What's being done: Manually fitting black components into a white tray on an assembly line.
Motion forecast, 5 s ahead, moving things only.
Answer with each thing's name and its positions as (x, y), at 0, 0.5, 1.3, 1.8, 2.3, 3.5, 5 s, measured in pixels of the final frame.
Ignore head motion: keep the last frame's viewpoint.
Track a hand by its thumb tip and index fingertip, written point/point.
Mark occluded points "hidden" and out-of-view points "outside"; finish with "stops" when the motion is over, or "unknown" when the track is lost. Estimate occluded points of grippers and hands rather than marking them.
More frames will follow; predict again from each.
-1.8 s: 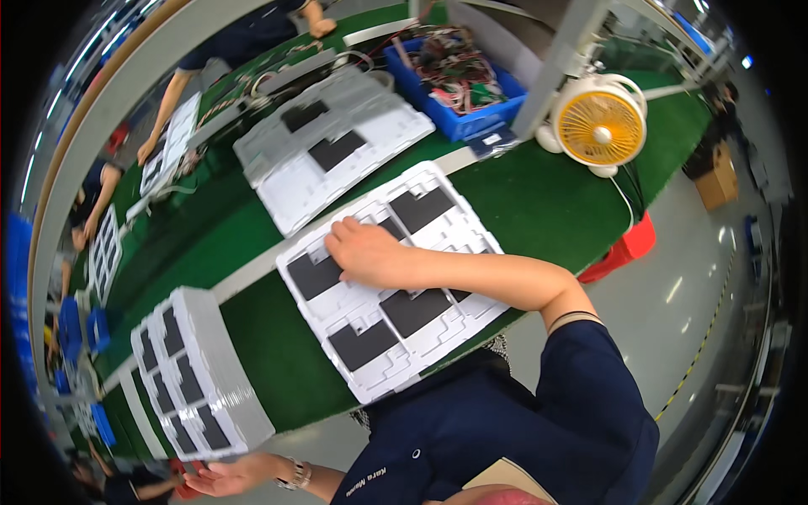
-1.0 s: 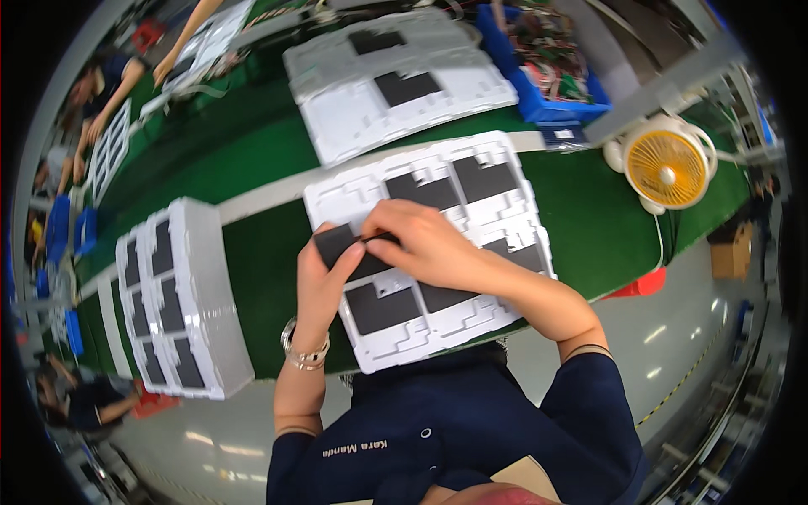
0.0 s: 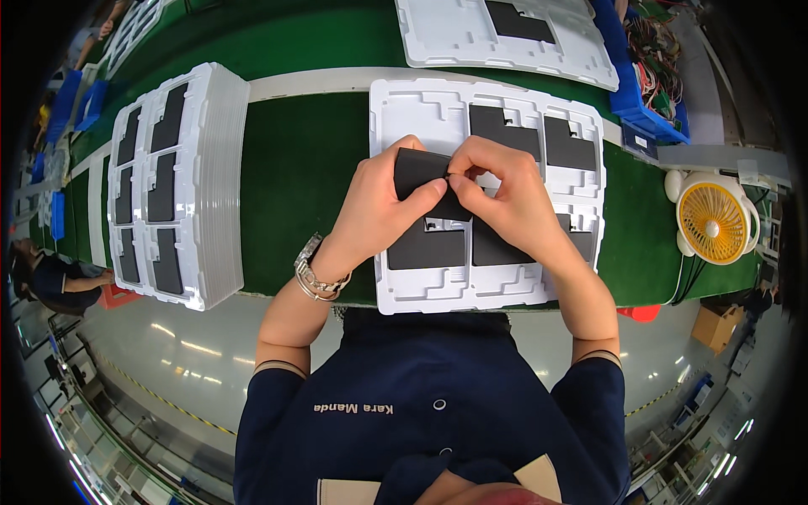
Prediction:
black L-shaped component: (425, 184) (424, 183) (425, 180) (416, 137) (414, 129) stops
black L-shaped component: (502, 131) (502, 131) (502, 131) (492, 138) (452, 181) (434, 181) (437, 189)
left hand: (441, 184)/(422, 178) (435, 181)/(418, 178) (433, 176)/(419, 179) (405, 126)/(393, 103) (468, 199)/(454, 176) (443, 180)/(427, 175) (438, 183)/(430, 186)
right hand: (458, 180)/(464, 178) (450, 178)/(454, 176) (447, 174)/(442, 172) (503, 127)/(508, 107) (463, 173)/(471, 156) (458, 175)/(461, 175) (457, 173)/(454, 176)

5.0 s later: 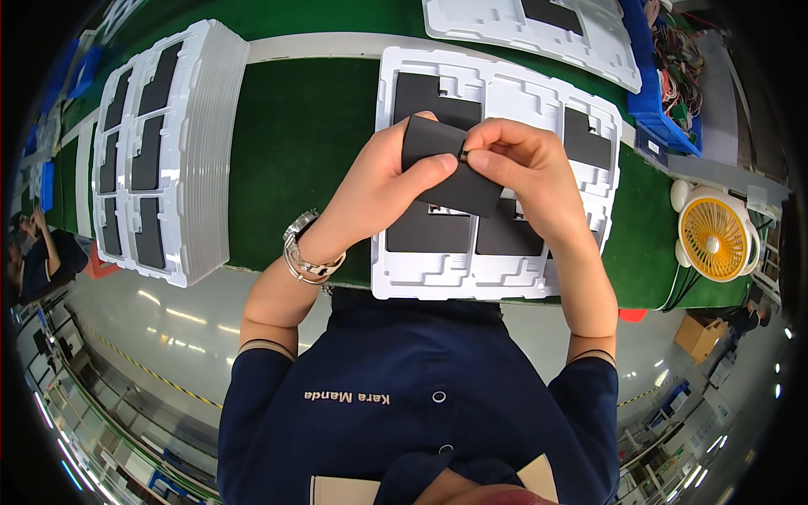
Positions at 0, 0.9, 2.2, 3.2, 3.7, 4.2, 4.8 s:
black L-shaped component: (446, 169) (449, 187) (444, 167) (518, 119) stops
black L-shaped component: (586, 141) (586, 141) (586, 141) (576, 136) (586, 147) (448, 164) (446, 170)
left hand: (449, 163)/(440, 165) (454, 170)/(458, 169) (452, 162)/(439, 159) (421, 126)/(427, 83) (450, 161)/(461, 119) (460, 165)/(445, 154) (457, 170)/(439, 154)
right hand: (471, 155)/(466, 157) (460, 170)/(465, 166) (469, 158)/(468, 156) (570, 111)/(570, 100) (589, 133)/(601, 116) (475, 163)/(483, 154) (477, 167)/(479, 167)

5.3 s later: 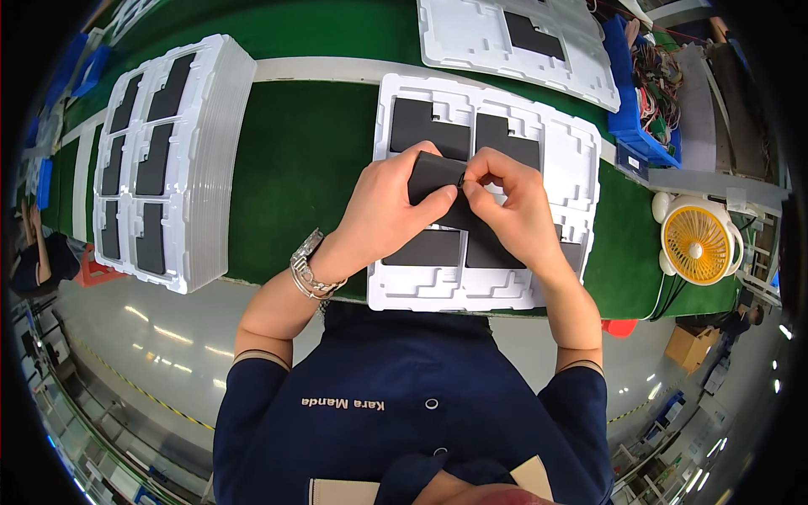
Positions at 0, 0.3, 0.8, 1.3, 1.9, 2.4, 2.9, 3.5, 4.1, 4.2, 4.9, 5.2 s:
black L-shaped component: (441, 191) (435, 181) (434, 184) (438, 184) (572, 166) (562, 159) stops
black L-shaped component: (422, 247) (422, 247) (422, 247) (422, 247) (422, 247) (427, 243) (427, 211) (444, 181) (445, 202) (446, 204) (448, 205) (442, 186)
left hand: (451, 193)/(436, 175) (447, 183)/(429, 175) (445, 183)/(429, 176) (445, 181)/(433, 176) (392, 258)/(392, 207) (411, 261)/(415, 215) (432, 212)/(416, 191) (453, 180)/(439, 177) (448, 186)/(448, 181) (448, 187)/(450, 182) (455, 196)/(451, 194) (456, 188)/(441, 180)
right hand: (464, 186)/(467, 184) (464, 179)/(465, 179) (455, 181)/(454, 181) (463, 173)/(456, 167) (598, 166)/(594, 158) (569, 155)/(589, 134) (465, 200)/(470, 178) (464, 181)/(469, 173) (465, 189)/(466, 183) (462, 191)/(465, 185) (460, 192)/(467, 191) (469, 185)/(469, 181)

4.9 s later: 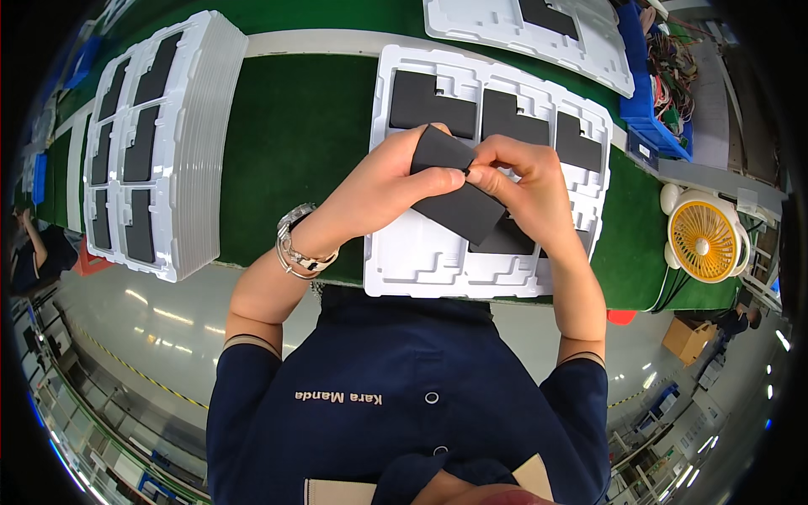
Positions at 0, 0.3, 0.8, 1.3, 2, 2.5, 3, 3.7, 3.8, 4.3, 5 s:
black L-shaped component: (452, 186) (445, 166) (444, 164) (444, 164) (443, 167) (440, 175) (424, 237) stops
black L-shaped component: (504, 239) (504, 239) (504, 239) (504, 239) (504, 239) (504, 239) (500, 233) (451, 163) (451, 161) (453, 165) (447, 170)
left hand: (460, 176)/(455, 174) (461, 168)/(445, 158) (455, 164)/(441, 151) (455, 164)/(438, 150) (455, 166)/(439, 155) (430, 143)/(429, 153) (410, 184)/(405, 169) (459, 166)/(448, 137) (459, 165)/(444, 133) (457, 171)/(445, 144) (457, 172)/(442, 157)
right hand: (465, 172)/(472, 172) (475, 165)/(475, 160) (474, 162)/(475, 158) (473, 160)/(472, 162) (468, 164)/(466, 161) (500, 163)/(494, 157) (512, 221)/(522, 203) (481, 158)/(477, 151) (481, 158)/(478, 154) (481, 162)/(481, 162) (478, 163)/(479, 166)

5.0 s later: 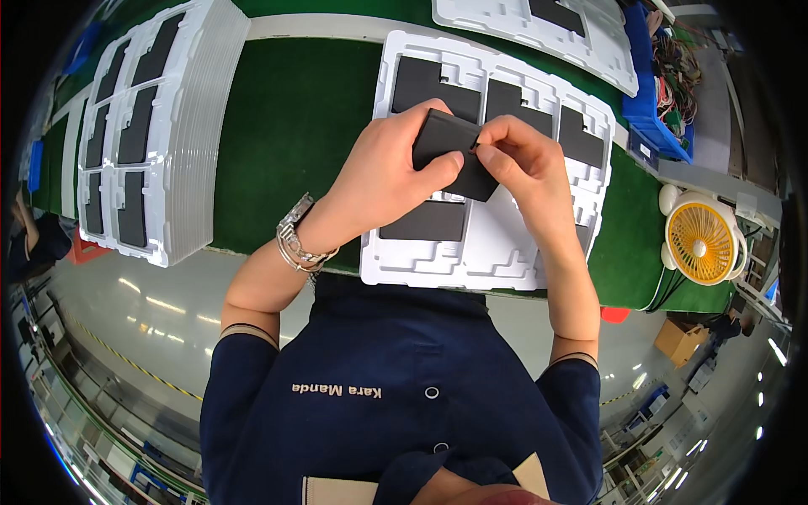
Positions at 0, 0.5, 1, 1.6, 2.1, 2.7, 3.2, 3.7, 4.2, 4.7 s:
black L-shaped component: (452, 155) (449, 157) (452, 159) (505, 224) (495, 228) stops
black L-shaped component: (582, 236) (582, 236) (582, 236) (573, 240) (565, 243) (438, 179) (439, 181) (438, 182) (435, 178) (431, 176)
left hand: (459, 159)/(444, 144) (459, 157)/(439, 148) (459, 148)/(448, 146) (395, 239)/(395, 179) (398, 233)/(405, 171) (456, 183)/(446, 156) (453, 184)/(432, 162) (451, 189)/(432, 168) (450, 184)/(431, 165) (446, 175)/(429, 163)
right hand: (481, 152)/(482, 155) (473, 153)/(468, 149) (484, 155)/(479, 147) (536, 220)/(531, 206) (569, 229)/(582, 219) (473, 167)/(471, 151) (468, 173)/(471, 167) (467, 178)/(472, 176) (462, 174)/(468, 174) (458, 172)/(458, 170)

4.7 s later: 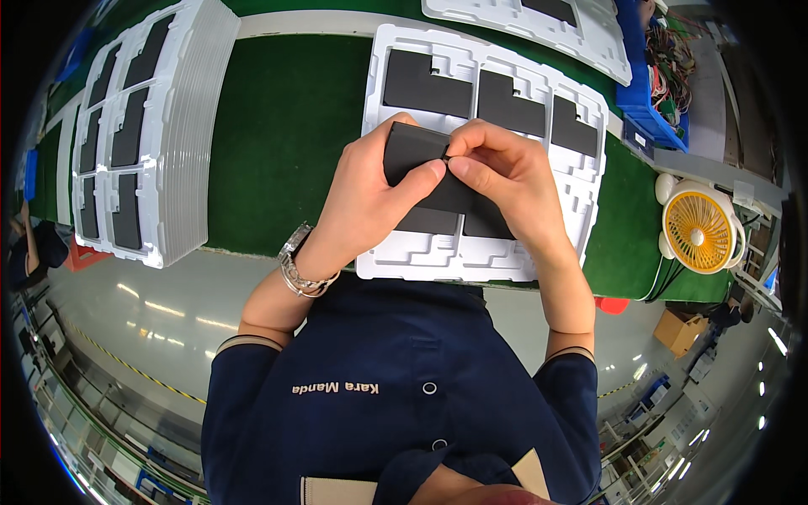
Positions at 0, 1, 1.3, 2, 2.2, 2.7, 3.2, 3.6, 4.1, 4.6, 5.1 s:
black L-shaped component: (424, 86) (424, 86) (424, 86) (399, 37) (186, 15) (99, 57) (98, 69) (97, 79) stops
black L-shaped component: (509, 105) (509, 105) (509, 105) (520, 73) outside (150, 26) (143, 41) (141, 55) stops
black L-shaped component: (573, 130) (573, 130) (573, 130) (586, 110) outside hidden hidden hidden hidden hidden hidden
black L-shaped component: (428, 220) (428, 220) (428, 220) (403, 215) (236, 195) (56, 209) (84, 207) (84, 215) stops
black L-shaped component: (486, 221) (486, 221) (486, 221) (505, 213) (390, 126) (68, 130) (84, 137) (86, 144) stops
black L-shaped component: (423, 167) (487, 183) (569, 221) (597, 232) (532, 106) hidden hidden hidden hidden hidden hidden
white six-slot plastic tray: (482, 158) (482, 158) (482, 158) (487, 144) (376, 50) (102, 126) (115, 132) (116, 139) stops
black L-shaped component: hidden hidden hidden hidden hidden (423, 91) (423, 91) (423, 91) (423, 91) (435, 94) (429, 113)
left hand: (439, 166)/(421, 155) (404, 152)/(400, 120) (367, 168)/(355, 124) (331, 178)/(300, 94) (164, 193)/(144, 125) (93, 241)/(84, 216) (116, 243)/(92, 237) (125, 253)/(102, 253) (116, 252)/(92, 253) (420, 135)/(432, 67) (426, 103)/(430, 86)
right hand: (451, 163)/(451, 161) (519, 179)/(515, 167) (594, 217)/(586, 212) (622, 235)/(632, 217) (628, 235)/(628, 216) (623, 219)/(616, 200) (627, 199)/(616, 182) (616, 185)/(603, 171) (576, 159)/(569, 146) (463, 114)/(476, 90) (473, 112)/(467, 117)

